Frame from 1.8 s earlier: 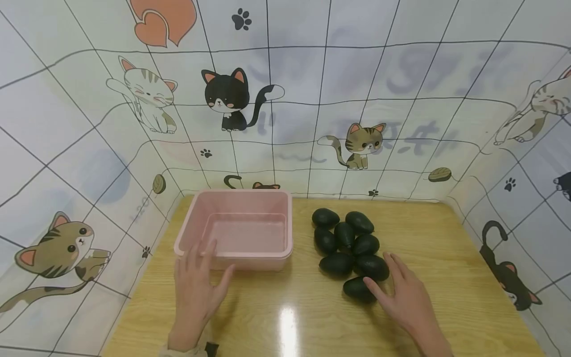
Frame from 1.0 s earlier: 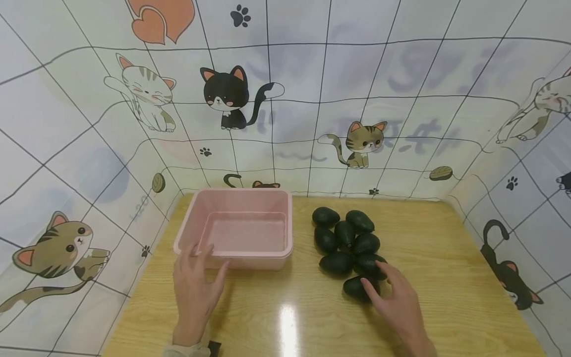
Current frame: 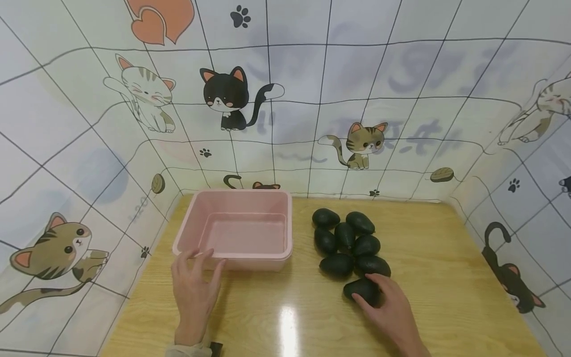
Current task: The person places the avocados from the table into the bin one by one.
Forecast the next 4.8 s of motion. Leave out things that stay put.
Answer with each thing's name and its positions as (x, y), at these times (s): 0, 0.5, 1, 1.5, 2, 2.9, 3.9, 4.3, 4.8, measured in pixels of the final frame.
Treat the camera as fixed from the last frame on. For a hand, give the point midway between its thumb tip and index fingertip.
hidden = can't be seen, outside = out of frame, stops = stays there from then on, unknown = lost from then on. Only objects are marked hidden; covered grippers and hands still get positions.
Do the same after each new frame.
dark green avocado: (361, 292) (362, 294) (362, 294) (361, 293) (362, 292) (361, 282) (357, 275) (354, 272) (351, 269)
right hand: (364, 287) (362, 293) (361, 292) (360, 291) (362, 290) (361, 281) (357, 274) (353, 272) (351, 268)

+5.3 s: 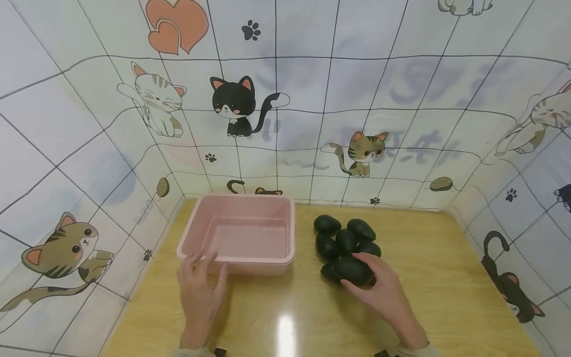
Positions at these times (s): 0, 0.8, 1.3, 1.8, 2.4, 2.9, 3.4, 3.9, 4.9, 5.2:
dark green avocado: (352, 271) (343, 265) (337, 261) (332, 259) (327, 256) (324, 253) (319, 250) (313, 249) (301, 246) (297, 245)
right hand: (352, 269) (344, 265) (339, 262) (333, 260) (328, 257) (324, 254) (320, 251) (314, 250) (304, 247) (300, 246)

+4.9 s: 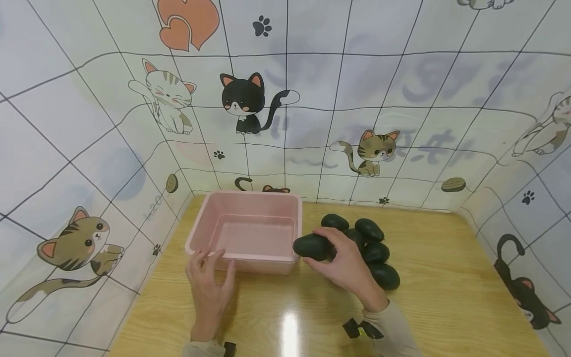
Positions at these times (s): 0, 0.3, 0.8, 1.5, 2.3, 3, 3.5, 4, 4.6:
dark green avocado: (313, 247) (309, 246) (303, 244) (295, 243) (284, 243) (277, 230) stops
right hand: (312, 246) (308, 245) (303, 243) (295, 240) (283, 240) (280, 242) (289, 244) (294, 245) (299, 244)

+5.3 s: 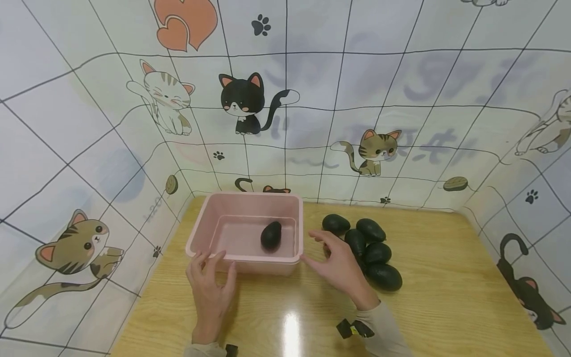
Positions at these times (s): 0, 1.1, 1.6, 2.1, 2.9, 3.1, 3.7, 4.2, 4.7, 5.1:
right hand: (308, 245) (318, 250) (321, 253) (324, 255) (336, 261) (339, 261) (345, 267) (347, 272) stops

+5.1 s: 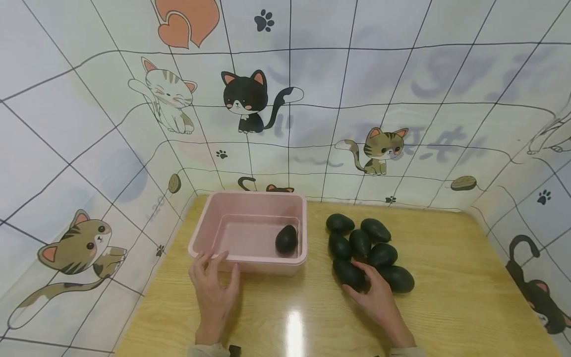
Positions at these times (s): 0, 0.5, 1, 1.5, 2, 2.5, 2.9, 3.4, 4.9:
dark green avocado: (350, 274) (349, 275) (350, 275) (350, 274) (351, 274) (351, 272) (352, 270) (350, 267) (347, 261)

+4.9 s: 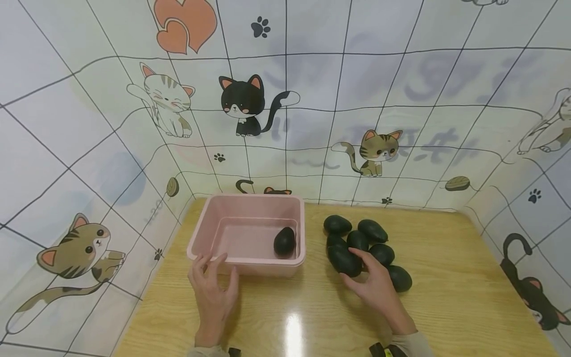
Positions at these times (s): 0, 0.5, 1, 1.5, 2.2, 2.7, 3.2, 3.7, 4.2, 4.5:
dark green avocado: (344, 261) (344, 257) (341, 255) (339, 252) (336, 248) (332, 246) (328, 245) (322, 242) (314, 241) (310, 240)
right hand: (349, 263) (347, 260) (345, 257) (343, 255) (340, 251) (336, 248) (331, 244) (324, 242) (317, 241) (315, 241)

